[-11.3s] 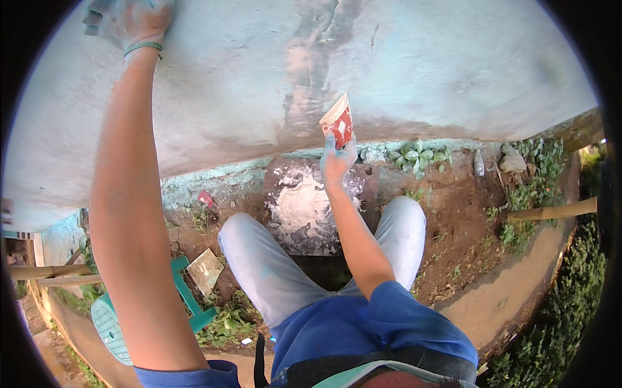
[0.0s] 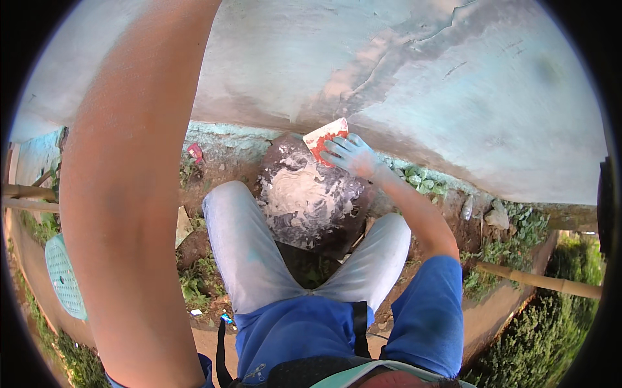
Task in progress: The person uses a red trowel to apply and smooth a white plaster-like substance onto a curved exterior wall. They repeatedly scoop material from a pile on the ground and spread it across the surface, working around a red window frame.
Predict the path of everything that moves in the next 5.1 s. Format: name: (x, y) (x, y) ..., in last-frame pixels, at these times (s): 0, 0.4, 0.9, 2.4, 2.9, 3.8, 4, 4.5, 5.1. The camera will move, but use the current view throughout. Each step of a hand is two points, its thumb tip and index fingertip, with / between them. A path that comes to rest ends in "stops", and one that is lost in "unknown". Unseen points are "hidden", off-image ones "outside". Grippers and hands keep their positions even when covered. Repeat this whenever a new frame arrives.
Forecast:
red plastic trowel: (326, 142) (333, 134) (327, 155) (550, 100) hidden hidden hidden hidden hidden
right hand: (337, 164)/(321, 157) (334, 150)/(325, 137) (334, 173)/(331, 155) (552, 116)/(555, 104) unknown

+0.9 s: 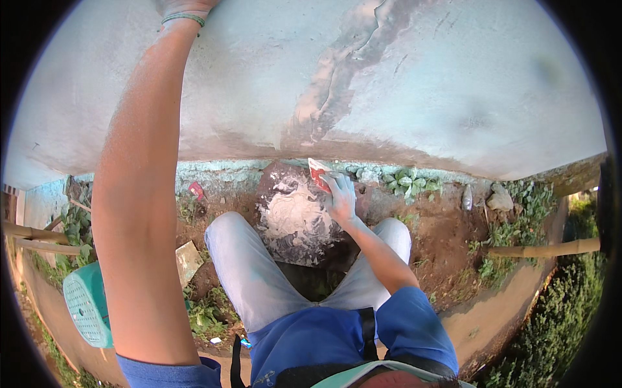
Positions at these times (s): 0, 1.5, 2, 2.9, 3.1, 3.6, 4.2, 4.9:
red plastic trowel: (321, 175) (497, 63) hidden hidden hidden hidden hidden hidden
right hand: (330, 191)/(324, 174) (503, 77)/(506, 65) unknown

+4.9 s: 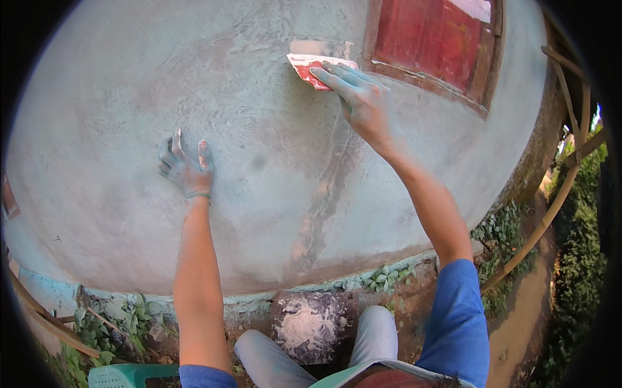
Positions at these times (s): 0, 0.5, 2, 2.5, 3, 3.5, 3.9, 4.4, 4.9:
red plastic trowel: (321, 71) (331, 72) (330, 124) (328, 117) (330, 111) (318, 118) (309, 107) (304, 115) (301, 111)
right hand: (342, 89)/(315, 71) (350, 93)/(326, 76) (345, 139)/(325, 130) (341, 134)/(322, 124) (345, 123)/(323, 115) (333, 137)/(310, 127) (324, 119)/(303, 109) (323, 131)/(297, 122) (315, 123)/(293, 113)

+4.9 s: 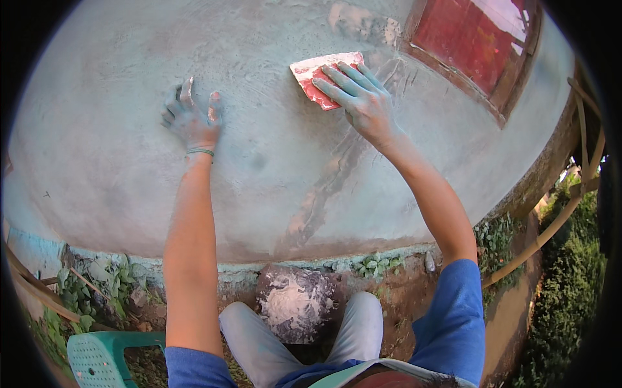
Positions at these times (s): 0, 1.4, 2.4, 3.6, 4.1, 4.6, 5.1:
red plastic trowel: (328, 79) (301, 89) (287, 95) (291, 118) (290, 118) (287, 126) (287, 122)
left hand: (214, 92)/(191, 77) (210, 114)/(195, 90) stops
right hand: (340, 94)/(320, 79) (315, 107)/(291, 90) (299, 110)/(274, 95) (305, 133)/(281, 120) (302, 130)/(280, 119) (300, 140)/(277, 129) (295, 135)/(278, 124)

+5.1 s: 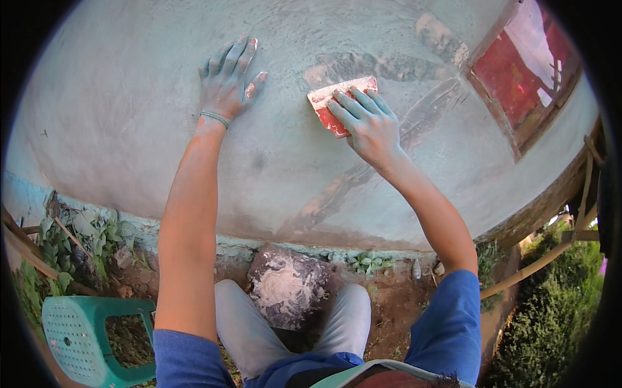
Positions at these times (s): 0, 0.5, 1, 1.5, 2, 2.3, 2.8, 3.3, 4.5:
red plastic trowel: (343, 104) (330, 93) (324, 88) (324, 98) (322, 87) (344, 113) (357, 99) (357, 94) (398, 116)
right hand: (347, 119)/(335, 104) (338, 109)/(328, 101) (337, 107)/(329, 101) (337, 117)/(321, 108) (331, 104)/(322, 98) (349, 129)/(342, 121) (362, 119)/(351, 109) (360, 111)/(361, 107) (401, 126)/(401, 116)

